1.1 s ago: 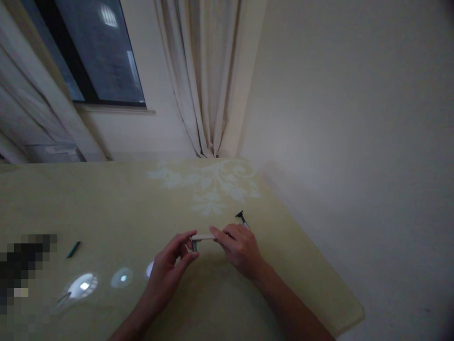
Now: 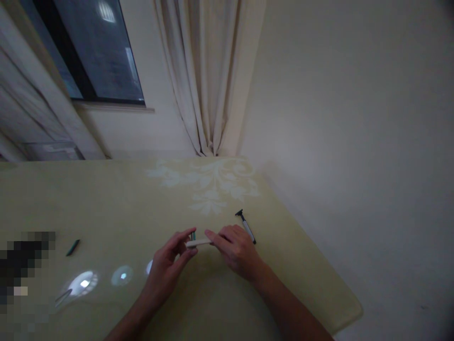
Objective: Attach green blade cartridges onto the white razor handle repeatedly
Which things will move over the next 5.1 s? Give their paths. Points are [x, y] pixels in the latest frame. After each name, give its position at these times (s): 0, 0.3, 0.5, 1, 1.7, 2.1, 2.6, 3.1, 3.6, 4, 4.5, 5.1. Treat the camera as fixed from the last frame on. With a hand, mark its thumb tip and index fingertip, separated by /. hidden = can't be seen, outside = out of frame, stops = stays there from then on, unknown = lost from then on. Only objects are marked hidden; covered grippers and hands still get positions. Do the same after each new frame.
small white cleaning brush: [204, 242] [204, 243] [212, 231] [207, 239] [210, 236] [208, 238] [208, 241] [214, 234] [207, 243] [208, 242] [205, 243] [203, 247]

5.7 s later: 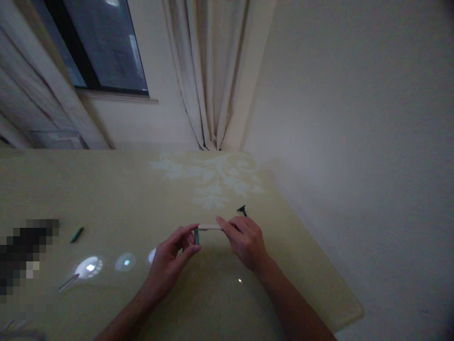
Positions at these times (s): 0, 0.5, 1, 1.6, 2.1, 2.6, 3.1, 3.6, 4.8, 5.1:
small white cleaning brush: [215, 226] [208, 235] [210, 234] [207, 233] [208, 232] [214, 226] [208, 233] [202, 240] [204, 240] [210, 233]
right hand: [221, 229]/[214, 221] [218, 232]/[210, 224] [219, 231]/[211, 224] [216, 233]/[209, 225] [217, 231]/[209, 223] [219, 228]/[213, 221] [215, 233]/[209, 225] [211, 238]/[203, 230] [215, 237]/[207, 229] [218, 233]/[211, 224]

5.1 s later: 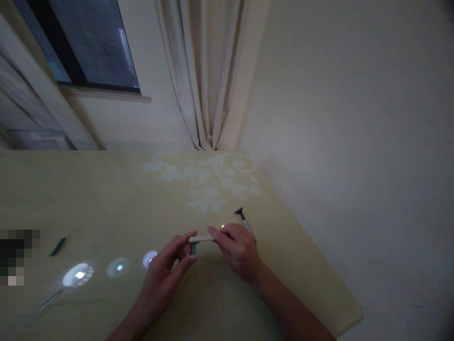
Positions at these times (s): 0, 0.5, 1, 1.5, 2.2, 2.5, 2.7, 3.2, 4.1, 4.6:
small white cleaning brush: [207, 238] [206, 243] [208, 236] [199, 247] [212, 231] [210, 232] [202, 243] [206, 240] [211, 234] [205, 240]

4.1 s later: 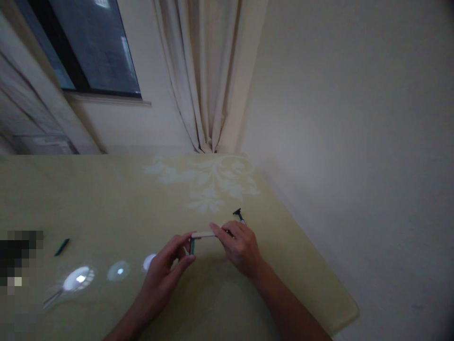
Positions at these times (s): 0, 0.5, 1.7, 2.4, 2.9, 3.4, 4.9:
small white cleaning brush: [209, 234] [203, 240] [208, 237] [205, 240] [201, 248] [209, 237] [203, 244]
right hand: [217, 235]/[208, 227] [213, 238]/[205, 231] [217, 236]/[208, 228] [215, 239]/[206, 231] [215, 241]/[203, 235] [218, 236]/[208, 229] [214, 241]/[204, 234]

